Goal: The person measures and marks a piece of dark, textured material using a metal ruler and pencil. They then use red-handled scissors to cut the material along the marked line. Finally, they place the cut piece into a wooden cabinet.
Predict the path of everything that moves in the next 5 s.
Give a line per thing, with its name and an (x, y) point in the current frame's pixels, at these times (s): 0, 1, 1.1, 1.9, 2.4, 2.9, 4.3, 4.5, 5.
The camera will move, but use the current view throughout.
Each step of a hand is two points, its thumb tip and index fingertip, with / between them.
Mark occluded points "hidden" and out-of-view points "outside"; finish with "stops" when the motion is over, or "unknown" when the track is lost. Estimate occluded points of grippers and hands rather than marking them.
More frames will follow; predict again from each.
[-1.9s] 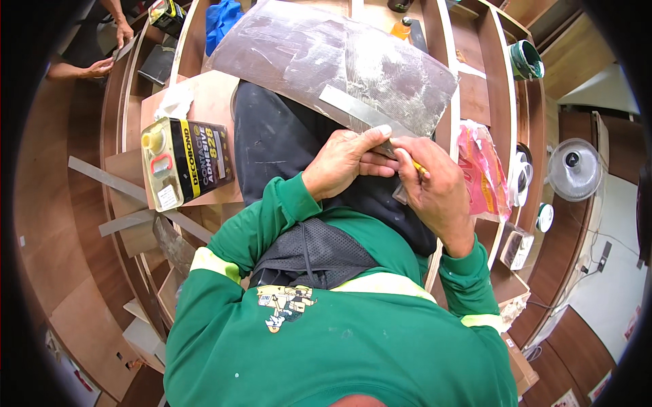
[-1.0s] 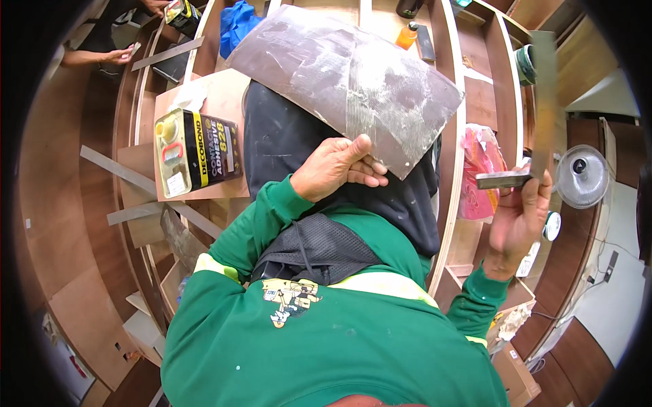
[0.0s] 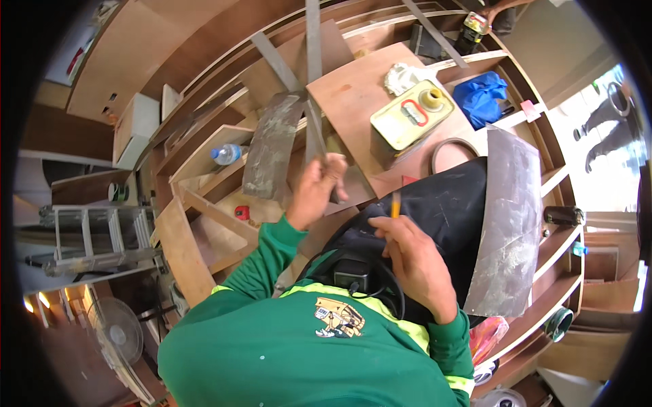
dark brown laminate sheet: (509, 224) (494, 226) (493, 224) (536, 290) (569, 299) (577, 278) (580, 286) (575, 292) (573, 292)
metal try square ruler: (329, 178) (364, 99) (361, 95) (384, 91) (384, 91) (384, 91) hidden hidden hidden
yellow pencil: (395, 209) hidden hidden hidden (367, 113) hidden hidden hidden hidden
left hand: (337, 162)/(346, 162) (367, 102)/(364, 86) (369, 105)/(368, 87) (342, 118)/(339, 106) (325, 101)/(321, 91) (505, 64)/(505, 61) (460, 115)/(460, 108) (480, 121)/(475, 109) (470, 102)/(470, 100)
right hand: (388, 239)/(381, 219) (530, 304)/(517, 299) (523, 307)/(510, 299) (533, 389)/(536, 375) (547, 397)/(554, 380) (565, 368)/(568, 355) (558, 377)/(556, 371) (557, 379)/(553, 372) (551, 385)/(548, 380)

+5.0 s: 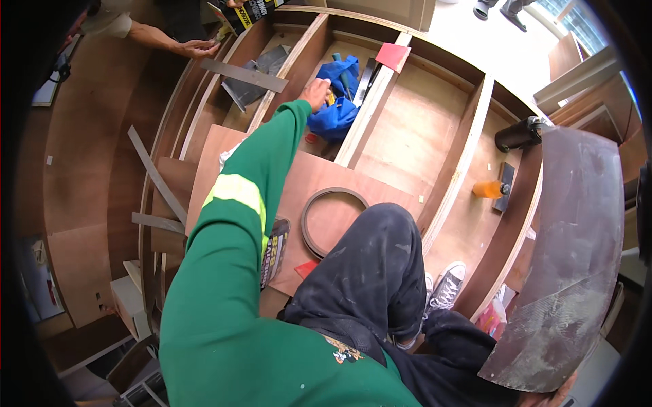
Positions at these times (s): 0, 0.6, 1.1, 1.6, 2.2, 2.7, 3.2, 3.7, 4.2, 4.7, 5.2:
dark brown laminate sheet: (570, 259) (560, 289) (561, 282) (561, 277) (560, 303) (436, 351) (424, 354) outside outside (436, 287) (415, 269)
red-handled scissors: hidden hidden hidden (313, 80) (320, 41) (480, 333) (486, 362) (474, 394) (488, 404) (474, 360) (437, 364)
left hand: (330, 98)/(329, 96) (311, 93)/(301, 89) (304, 88)/(295, 83) (314, 72)/(320, 67) (300, 3)/outside (589, 297)/(607, 244) (529, 334)/(546, 299) (529, 368)/(548, 347) (487, 356)/(518, 331) (360, 326)/(378, 311) (325, 311)/(344, 297)
right hand: (569, 379)/(574, 360) (557, 399)/(560, 383) (554, 396)/(558, 391) (553, 399)/(558, 390) (550, 395)/(549, 380) (482, 360)/(474, 350) (473, 367)/(473, 356) outside/(474, 381) outside/(475, 384) (444, 372)/(458, 356) (427, 387)/(446, 367)

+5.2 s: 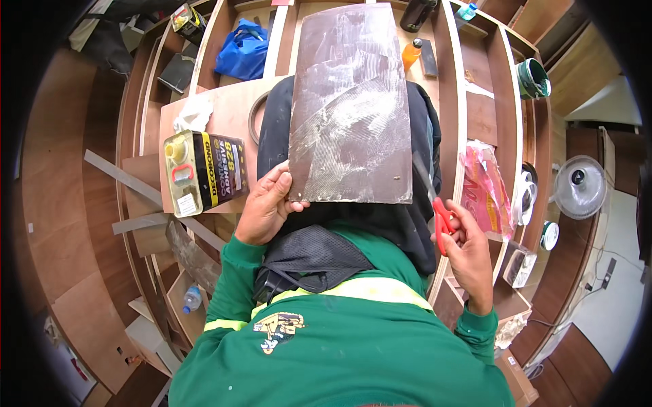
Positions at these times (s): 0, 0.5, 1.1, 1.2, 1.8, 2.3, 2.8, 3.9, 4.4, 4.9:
dark brown laminate sheet: (351, 104) (342, 111) (332, 113) (333, 110) (343, 108) (341, 102) (342, 111) (324, 92) stops
red-handled scissors: (437, 203) (454, 216) (430, 243) (429, 248) (420, 267) (428, 170) (404, 177) (432, 205) (438, 216) (442, 223)
left hand: (285, 172)/(302, 161) (277, 180)/(294, 166) (284, 180)/(310, 161) (287, 176)/(310, 159) (288, 176)/(306, 161) (290, 176)/(308, 160) (291, 179)/(308, 161) (316, 157)/(329, 145) (347, 167)/(360, 166) (353, 166)/(370, 167)
right hand: (441, 235)/(449, 205) (444, 240)/(449, 229) (439, 260)/(439, 218) (439, 269)/(439, 224) (419, 284)/(423, 264) (419, 175)/(413, 161) (410, 181)/(408, 169) (439, 225)/(432, 209) (435, 234)/(437, 219) (439, 234)/(440, 224)

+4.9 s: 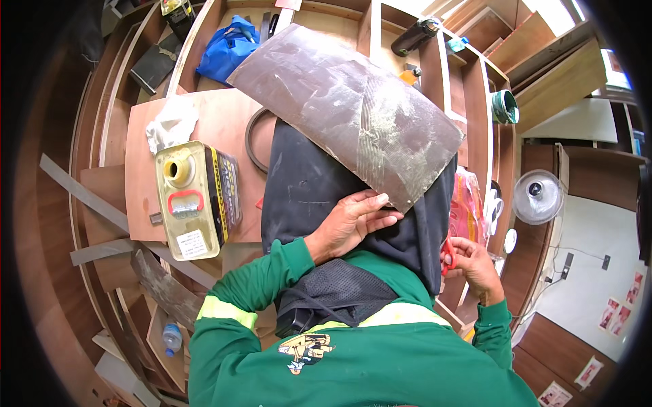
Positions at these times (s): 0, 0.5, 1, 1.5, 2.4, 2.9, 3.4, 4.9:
dark brown laminate sheet: (351, 112) (351, 105) (349, 109) (352, 116) (359, 128) (365, 129) (348, 135) (363, 147)
red-handled scissors: (448, 244) (471, 229) (470, 236) (465, 242) (482, 132) (482, 113) (483, 139) (463, 200)
left hand: (380, 196)/(392, 196) (386, 193)/(399, 192) (384, 193)/(398, 192) (373, 194)/(383, 193) (357, 195)/(370, 197) (365, 197)/(373, 192) (421, 247)/(419, 243) (236, 152)/(257, 140)
right hand: (448, 254)/(444, 244) (473, 241)/(467, 231) (475, 245)/(465, 231) (471, 261)/(457, 246) (462, 144)/(472, 121) (467, 122)/(471, 103) (467, 146)/(473, 136) (460, 206)/(455, 199)

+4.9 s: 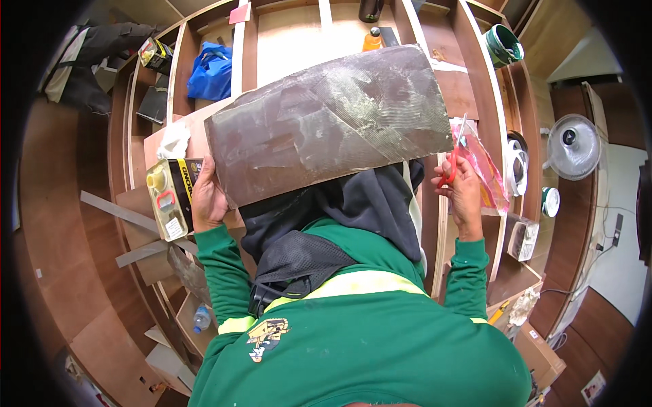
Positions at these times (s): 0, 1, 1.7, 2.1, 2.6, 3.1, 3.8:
dark brown laminate sheet: (328, 122) (319, 101) (320, 118) (321, 118) (320, 115) (308, 120) (305, 119)
red-handled scissors: (454, 155) (438, 159) (433, 157) (457, 145) (429, 174) (422, 146) (420, 153)
left hand: (205, 157)/(221, 144) (226, 180)/(230, 168) (221, 173)/(232, 160) (214, 177)/(226, 164) (308, 223)/(330, 215) (376, 139)/(403, 148) (380, 131)/(407, 143)
right hand: (449, 162)/(448, 156) (431, 165)/(432, 161) (427, 165)/(430, 161) (456, 159)/(446, 144) (425, 201)/(422, 174) (421, 173)/(416, 152) (415, 182)/(413, 160)

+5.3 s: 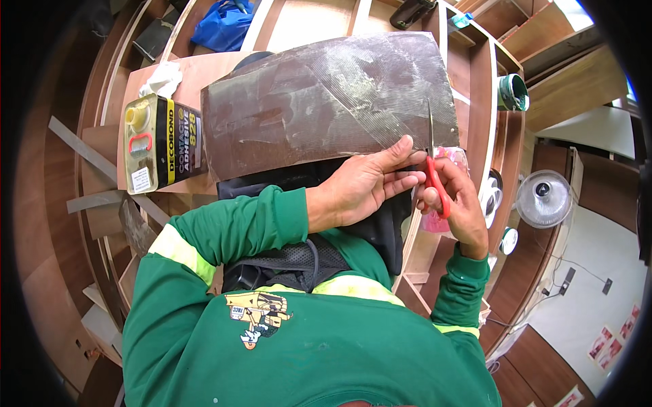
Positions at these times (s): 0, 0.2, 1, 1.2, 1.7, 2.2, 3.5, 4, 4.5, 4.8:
dark brown laminate sheet: (334, 102) (334, 103) (334, 103) (337, 100) (336, 103) (333, 104) (383, 102) (360, 92) (351, 99) (341, 100)
red-handled scissors: (431, 163) (431, 161) (431, 163) (433, 162) (432, 158) (432, 157) (380, 227) (374, 211) stops
left hand: (403, 139)/(418, 156) (403, 137)/(419, 155) (405, 137)/(419, 155) (405, 138)/(422, 157) (405, 137)/(421, 156) (405, 134)/(423, 157) (354, 155)/(361, 161) (350, 189)/(359, 176) (351, 186)/(352, 185) (352, 185)/(352, 186)
right hand: (422, 190)/(422, 171) (422, 190)/(422, 170) (420, 193)/(423, 169) (421, 192)/(423, 170) (418, 186)/(423, 165) (420, 187)/(423, 162) (381, 262)/(371, 239) (380, 239)/(365, 227) (372, 246)/(368, 227) (371, 243)/(368, 222)

